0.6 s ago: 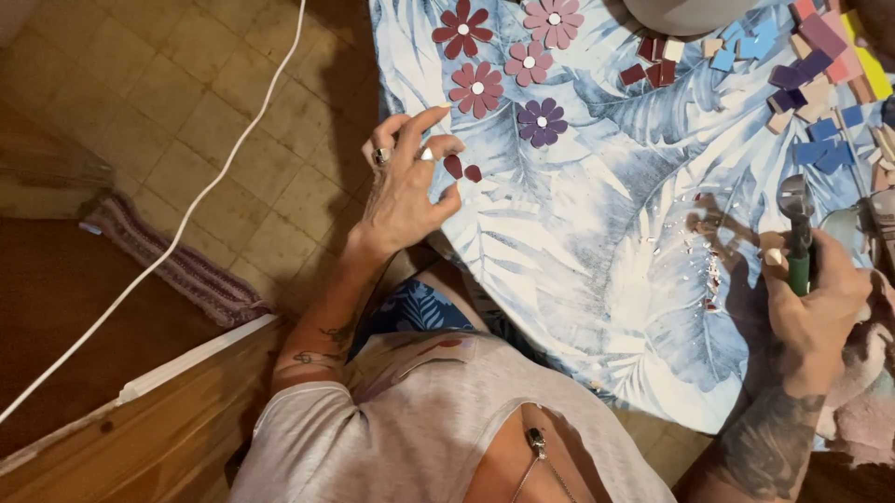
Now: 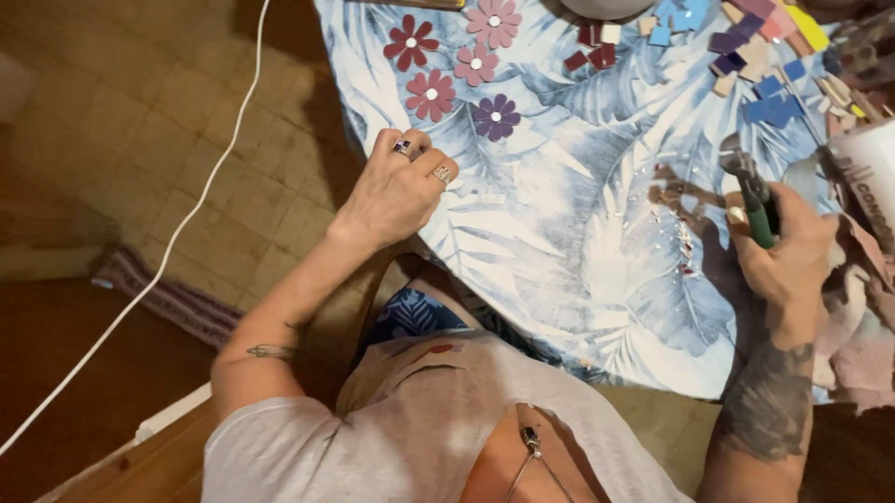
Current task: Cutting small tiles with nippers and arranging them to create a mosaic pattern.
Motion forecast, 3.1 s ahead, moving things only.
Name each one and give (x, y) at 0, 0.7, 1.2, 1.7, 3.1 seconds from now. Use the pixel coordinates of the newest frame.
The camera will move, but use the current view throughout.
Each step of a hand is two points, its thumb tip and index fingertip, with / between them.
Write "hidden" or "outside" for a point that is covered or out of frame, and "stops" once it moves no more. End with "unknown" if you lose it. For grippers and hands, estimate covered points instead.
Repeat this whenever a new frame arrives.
green-handled tile nippers: (752, 196) (733, 206) (729, 192) (720, 191) (722, 201)
small dark red tile piece: (532, 162) (678, 144) (729, 152) (730, 150) (714, 161)
left hand: (413, 172)/(438, 176) (671, 147)/(681, 134) (733, 151)/(735, 141) (736, 158)/(740, 148) (712, 156)/(695, 160)
right hand: (739, 220)/(746, 192) (718, 231)/(742, 196) (741, 229)/(754, 196) (731, 230)/(744, 196) (742, 238)/(739, 221)

